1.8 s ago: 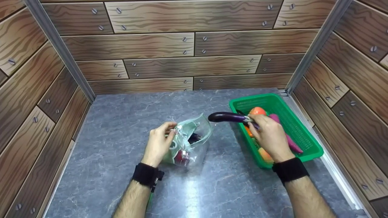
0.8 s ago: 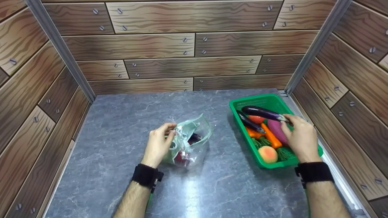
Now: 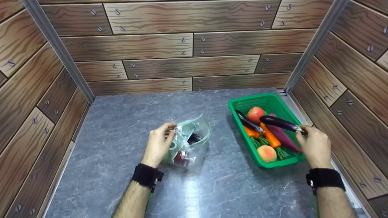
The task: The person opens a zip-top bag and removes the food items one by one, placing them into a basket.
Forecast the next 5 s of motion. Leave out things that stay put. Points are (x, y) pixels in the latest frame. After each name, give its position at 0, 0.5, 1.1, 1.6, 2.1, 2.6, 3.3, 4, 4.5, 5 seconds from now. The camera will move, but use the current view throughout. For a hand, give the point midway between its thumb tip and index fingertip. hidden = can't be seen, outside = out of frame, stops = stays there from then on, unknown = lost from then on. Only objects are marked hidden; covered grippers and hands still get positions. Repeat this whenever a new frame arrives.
long dark purple eggplant: (281, 123) (282, 128) (267, 130) stops
right hand: (302, 131) (301, 133) (294, 129) (279, 122) (256, 121) (238, 121) (216, 127) (204, 133) (202, 139) (203, 142)

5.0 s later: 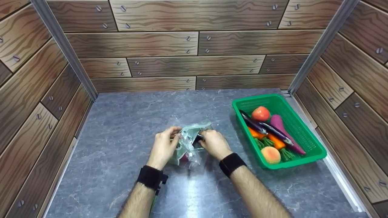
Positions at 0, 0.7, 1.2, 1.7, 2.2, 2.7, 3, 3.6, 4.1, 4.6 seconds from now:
long dark purple eggplant: (197, 141) (196, 142) (196, 142) (196, 140) (197, 138) (199, 133) (200, 129) (204, 124) (210, 119) (222, 113)
right hand: (206, 142) (203, 145) (203, 144) (206, 142) (209, 139) (214, 135) (217, 130) (222, 125) (230, 121) (242, 116)

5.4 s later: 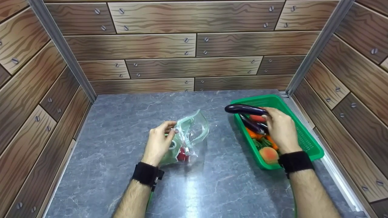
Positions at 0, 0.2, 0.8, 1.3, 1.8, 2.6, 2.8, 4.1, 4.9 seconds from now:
long dark purple eggplant: (246, 109) (251, 110) (261, 118) (264, 127) (264, 129) (262, 136) stops
left hand: (183, 129) (183, 129) (183, 129) (184, 130) (184, 130) (184, 130) (184, 131) (184, 137) (183, 141)
right hand: (266, 115) (271, 116) (282, 124) (283, 132) (281, 137) (278, 137) (273, 134) (231, 129) (207, 140)

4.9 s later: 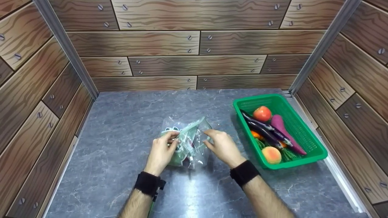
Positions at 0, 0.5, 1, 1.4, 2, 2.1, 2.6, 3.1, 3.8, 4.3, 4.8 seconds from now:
red bell pepper: (190, 148) (190, 148) (190, 148) (190, 149) (190, 149) (189, 149) (192, 146) (195, 142) (227, 125) (260, 122) (269, 131)
clear and green zip-top bag: (187, 143) (186, 144) (185, 145) (185, 147) (185, 148) (185, 148) (186, 148) (186, 145) (179, 143) stops
left hand: (185, 139) (184, 140) (183, 142) (185, 145) (186, 147) (186, 147) (184, 143) (180, 140) (169, 132) stops
right hand: (209, 139) (201, 142) (197, 147) (195, 150) (194, 153) (194, 153) (198, 152) (204, 146) (231, 129) (263, 125) (274, 133)

